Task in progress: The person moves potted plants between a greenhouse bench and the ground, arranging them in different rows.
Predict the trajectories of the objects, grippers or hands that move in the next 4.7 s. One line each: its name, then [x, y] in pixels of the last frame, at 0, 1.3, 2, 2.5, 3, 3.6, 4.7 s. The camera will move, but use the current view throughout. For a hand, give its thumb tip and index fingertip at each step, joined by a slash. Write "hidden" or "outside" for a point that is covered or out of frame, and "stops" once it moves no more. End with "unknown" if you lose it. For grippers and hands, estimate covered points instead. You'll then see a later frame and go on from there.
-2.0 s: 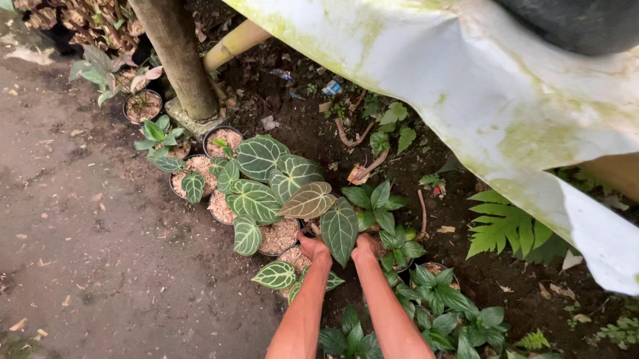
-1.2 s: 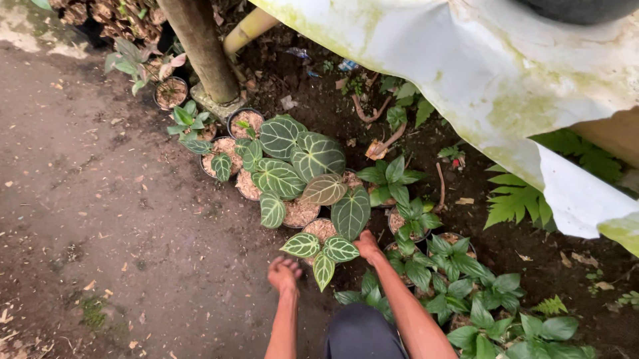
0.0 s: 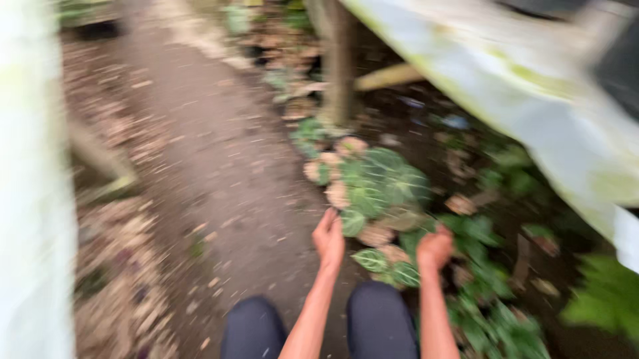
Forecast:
potted anthurium with two dark green leaves: hidden hidden hidden outside outside [195, 243] [467, 248]
left hand: [335, 222]/[329, 211] outside unknown
right hand: [433, 234]/[441, 224] outside outside outside outside [254, 211]/[241, 203] [493, 276]/[491, 271]

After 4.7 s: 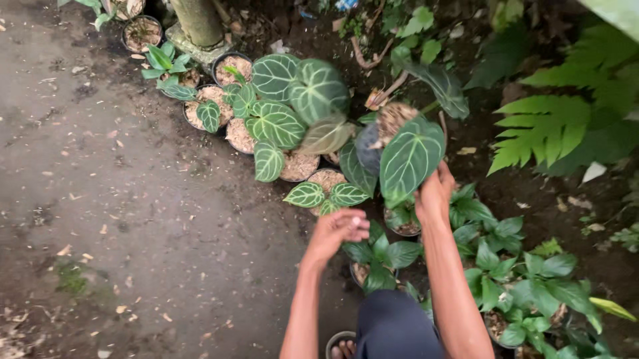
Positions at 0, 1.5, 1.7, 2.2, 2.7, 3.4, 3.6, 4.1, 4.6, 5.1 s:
small potted anthurium with three light-veined leaves: [326, 192] [326, 192] [326, 192] [329, 201] [316, 208] [281, 218] [280, 216] [272, 210] [310, 206] [296, 209]
potted anthurium with two dark green leaves: [397, 140] [410, 184] [398, 196] [410, 192] [402, 191] [362, 196] [363, 193] [357, 192] [372, 179] [371, 180]
left hand: [355, 219]/[361, 214] [379, 257]/[376, 252] [338, 239]/[338, 236] [315, 208]/[308, 208] [301, 215]/[291, 216] [270, 232]/[261, 237] [270, 233]/[262, 235] [264, 231]/[256, 231] [293, 225]/[286, 220] [282, 231]/[275, 226]
right hand: [428, 158]/[425, 154] [434, 201]/[429, 197] [426, 207]/[422, 204] [437, 207]/[433, 206] [421, 213]/[423, 209] [356, 220]/[370, 215] [355, 214]/[370, 207] [352, 217]/[362, 215] [366, 196]/[368, 192] [371, 198]/[376, 195]

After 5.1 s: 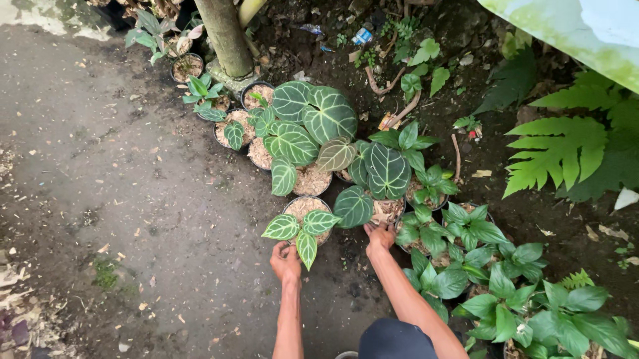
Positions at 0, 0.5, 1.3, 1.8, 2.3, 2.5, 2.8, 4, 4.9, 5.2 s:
small potted anthurium with three light-veined leaves: [306, 222] [310, 220] [331, 211] stops
potted peace lily with broad glossy leaves: [434, 282] [434, 282] [434, 282] [437, 292] [428, 289] [414, 276] [403, 274] hidden hidden hidden
potted peace lily with smaller pointed leaves: hidden hidden hidden [436, 349] [432, 343] [428, 331] [439, 309] hidden hidden hidden
left hand: [293, 245]/[288, 241] [299, 242]/[294, 239] [314, 233]/[317, 230] [388, 290]/[386, 282] [378, 284]/[372, 275] [365, 274]/[359, 265] [360, 273]/[352, 264] [274, 203]/[265, 185] unknown
right hand: [384, 219]/[389, 217] [357, 223]/[359, 223] [392, 219]/[392, 214] [458, 255]/[447, 249] [438, 342]/[451, 336] [420, 321]/[431, 318] [406, 291]/[406, 291] [310, 194]/[311, 177] outside outside

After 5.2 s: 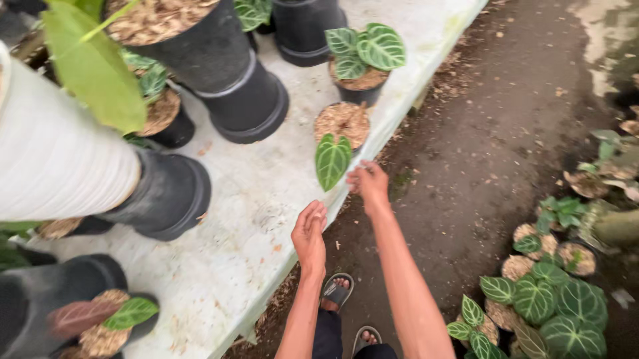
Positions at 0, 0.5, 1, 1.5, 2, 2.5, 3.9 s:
potted anthurium with a single green leaf: [340, 131] [344, 132] [254, 230] outside outside outside [298, 358]
potted anthurium with one red and one green leaf: [108, 324] [108, 324] [108, 324] [108, 324] [108, 324] [123, 328] [392, 343]
left hand: [316, 215]/[316, 203] [267, 260]/[263, 246] [233, 295]/[230, 283] outside outside outside outside/[280, 354]
right hand: [358, 170]/[360, 162] [352, 144]/[356, 135] [288, 237]/[285, 234] [214, 341]/[210, 347] [160, 321]/[170, 309] [153, 319]/[157, 300] outside

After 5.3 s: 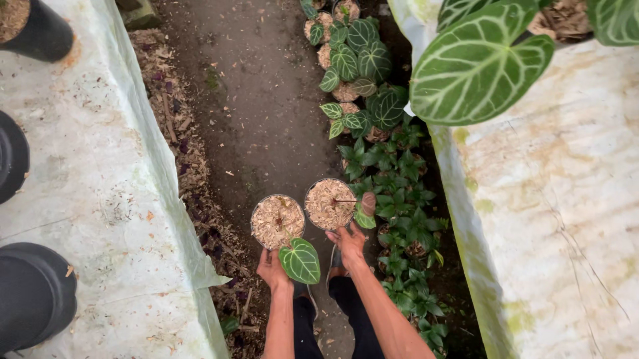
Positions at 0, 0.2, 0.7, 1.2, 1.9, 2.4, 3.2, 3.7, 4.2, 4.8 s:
potted peace lily with broad glossy leaves: hidden hidden [356, 163] [356, 163] [356, 163] [352, 163] [340, 154] [276, 150] [214, 164] [139, 65]
potted peace lily with smaller pointed leaves: hidden hidden [361, 191] [361, 191] [361, 191] [357, 194] [367, 182] [334, 145] [292, 106] outside
potted anthurium with a single green leaf: [279, 224] [280, 217] [277, 163] [277, 138] [283, 128] stops
potted anthurium with one red and one green leaf: [332, 204] [332, 203] [319, 170] [310, 140] [313, 145] stops
left hand: [277, 249]/[270, 242] [278, 244]/[268, 241] [273, 179]/[271, 176] [276, 147]/[275, 145] [278, 142]/[280, 142] [343, 168]/[340, 166] [327, 172]/[326, 167] [282, 181]/[279, 174] [236, 196]/[236, 192] [186, 128]/[181, 120]
right hand: [339, 227]/[344, 221] [341, 225]/[352, 221] [323, 186]/[330, 181] [314, 152]/[316, 146] [324, 167]/[326, 164] [355, 196]/[354, 197] [363, 199]/[368, 196] [344, 174]/[358, 165] [318, 150]/[330, 142] [270, 51]/[284, 43]

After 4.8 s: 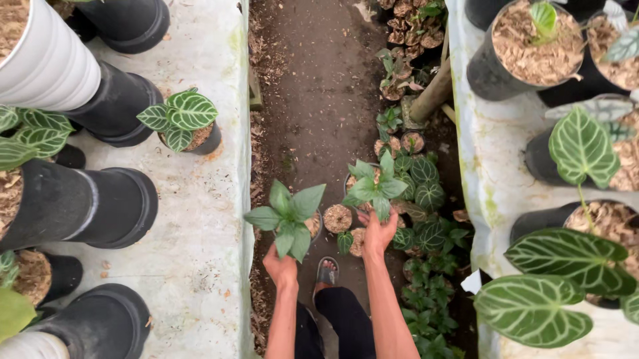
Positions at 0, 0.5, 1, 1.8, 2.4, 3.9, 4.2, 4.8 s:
potted peace lily with broad glossy leaves: [291, 219] [274, 148] [265, 12] outside outside outside outside outside
potted peace lily with smaller pointed leaves: [372, 187] [374, 124] [344, 1] outside outside outside outside outside
left hand: [289, 245]/[286, 237] [280, 183]/[276, 178] [262, 65]/[263, 63] outside outside outside outside outside
right hand: [372, 209]/[383, 203] [376, 154]/[384, 152] [348, 52]/[355, 53] outside outside outside outside outside

